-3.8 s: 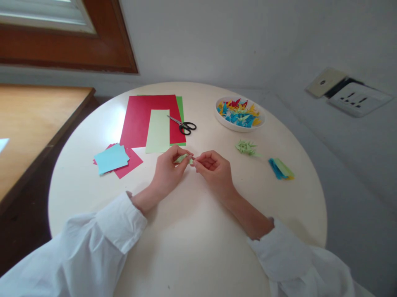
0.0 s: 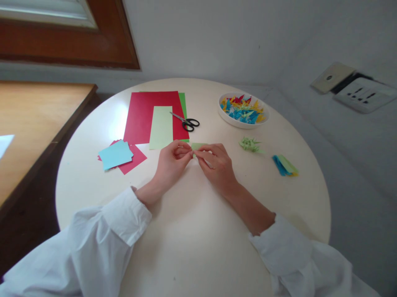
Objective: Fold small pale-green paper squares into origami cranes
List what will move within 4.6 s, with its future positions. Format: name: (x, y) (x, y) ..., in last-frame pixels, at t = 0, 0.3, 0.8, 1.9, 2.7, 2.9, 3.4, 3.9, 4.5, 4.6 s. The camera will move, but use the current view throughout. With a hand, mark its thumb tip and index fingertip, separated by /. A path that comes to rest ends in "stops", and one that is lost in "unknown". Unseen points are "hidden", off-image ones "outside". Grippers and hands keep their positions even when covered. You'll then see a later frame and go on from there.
pale-green origami crane: (196, 148) (196, 149) (196, 152) (197, 154) (198, 151) (198, 152) (199, 149) (199, 150) (203, 152) (205, 152)
left hand: (196, 153)/(190, 150) (194, 153)/(190, 150) (191, 158)/(193, 153) (200, 154)/(196, 153) (199, 151)/(194, 152) (198, 152)/(192, 153) (196, 154)/(192, 151) (195, 155)/(194, 151) (195, 154)/(196, 154) (196, 155)/(197, 155)
right hand: (200, 155)/(191, 154) (203, 154)/(194, 154) (202, 151)/(200, 153) (200, 156)/(203, 157) (198, 155)/(203, 156) (197, 155)/(204, 154) (203, 149)/(209, 150) (203, 150)/(210, 151) (199, 158)/(201, 149) (201, 157)/(201, 153)

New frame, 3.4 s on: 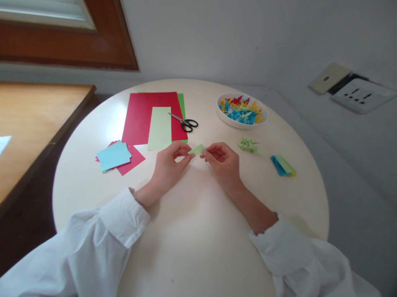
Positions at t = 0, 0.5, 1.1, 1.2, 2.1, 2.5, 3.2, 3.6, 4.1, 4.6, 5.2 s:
pale-green origami crane: (197, 150) (197, 150) (201, 152) (203, 153) (207, 157) stops
left hand: (194, 155)/(190, 152) (193, 156)/(192, 152) (194, 155)/(195, 155) (194, 155)/(195, 156) (199, 157)/(196, 158) (200, 158)/(198, 160) (202, 157)/(194, 153) (202, 159)/(194, 153) (202, 159)/(195, 155) (200, 155)/(196, 155) (199, 158)/(197, 158)
right hand: (202, 150)/(208, 151) (201, 150)/(208, 152) (198, 159)/(200, 150) (199, 157)/(199, 154) (202, 157)/(202, 158) stops

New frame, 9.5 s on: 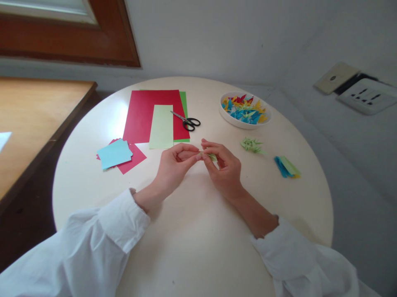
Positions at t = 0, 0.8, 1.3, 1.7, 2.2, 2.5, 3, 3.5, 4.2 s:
pale-green origami crane: (210, 156) (198, 149) (194, 153) (195, 156) (194, 155) (194, 156) (193, 158) stops
left hand: (205, 154)/(198, 152) (196, 152)/(192, 150) (198, 157)/(200, 147) (203, 159)/(202, 153) (202, 153)/(200, 153) (200, 153)/(197, 155) (197, 155)/(195, 157) stops
right hand: (204, 156)/(201, 154) (204, 151)/(200, 152) (204, 156)/(197, 156) (205, 156)/(203, 156) (205, 156)/(201, 157) (203, 156)/(200, 158) (200, 158)/(201, 159) (199, 161)/(202, 163) (200, 161)/(203, 164)

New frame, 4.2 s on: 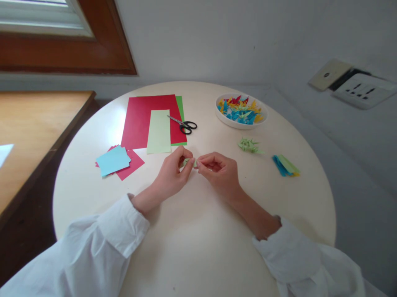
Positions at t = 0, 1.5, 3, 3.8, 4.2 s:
pale-green origami crane: (190, 163) (190, 160) (188, 162) (195, 154) (197, 154)
right hand: (197, 164)/(200, 167) (198, 160)/(198, 159) (195, 161)/(197, 156) (199, 158)/(201, 153) (198, 158)/(199, 160)

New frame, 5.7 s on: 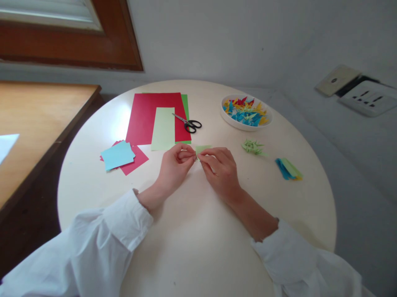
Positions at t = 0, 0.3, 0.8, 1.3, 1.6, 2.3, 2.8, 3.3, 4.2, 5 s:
pale-green origami crane: (202, 150) (201, 150) (202, 149) (200, 147) (204, 152) (204, 156) (205, 156) (204, 159) (206, 161) (206, 163)
left hand: (199, 157)/(193, 154) (199, 157)/(193, 154) (200, 156)/(193, 153) (198, 155)/(191, 151) (195, 162)/(197, 155) (198, 159)/(198, 160) (199, 162)/(202, 153) (197, 159)/(200, 161) (202, 158)/(199, 166) (202, 160)/(201, 162)
right hand: (202, 157)/(196, 160) (201, 158)/(195, 159) (201, 156)/(192, 156) (201, 157)/(193, 150) (209, 153)/(212, 152) (206, 158)/(210, 153) (209, 155)/(210, 153) (211, 152)/(208, 154) (202, 160)/(204, 161) (203, 161)/(204, 162)

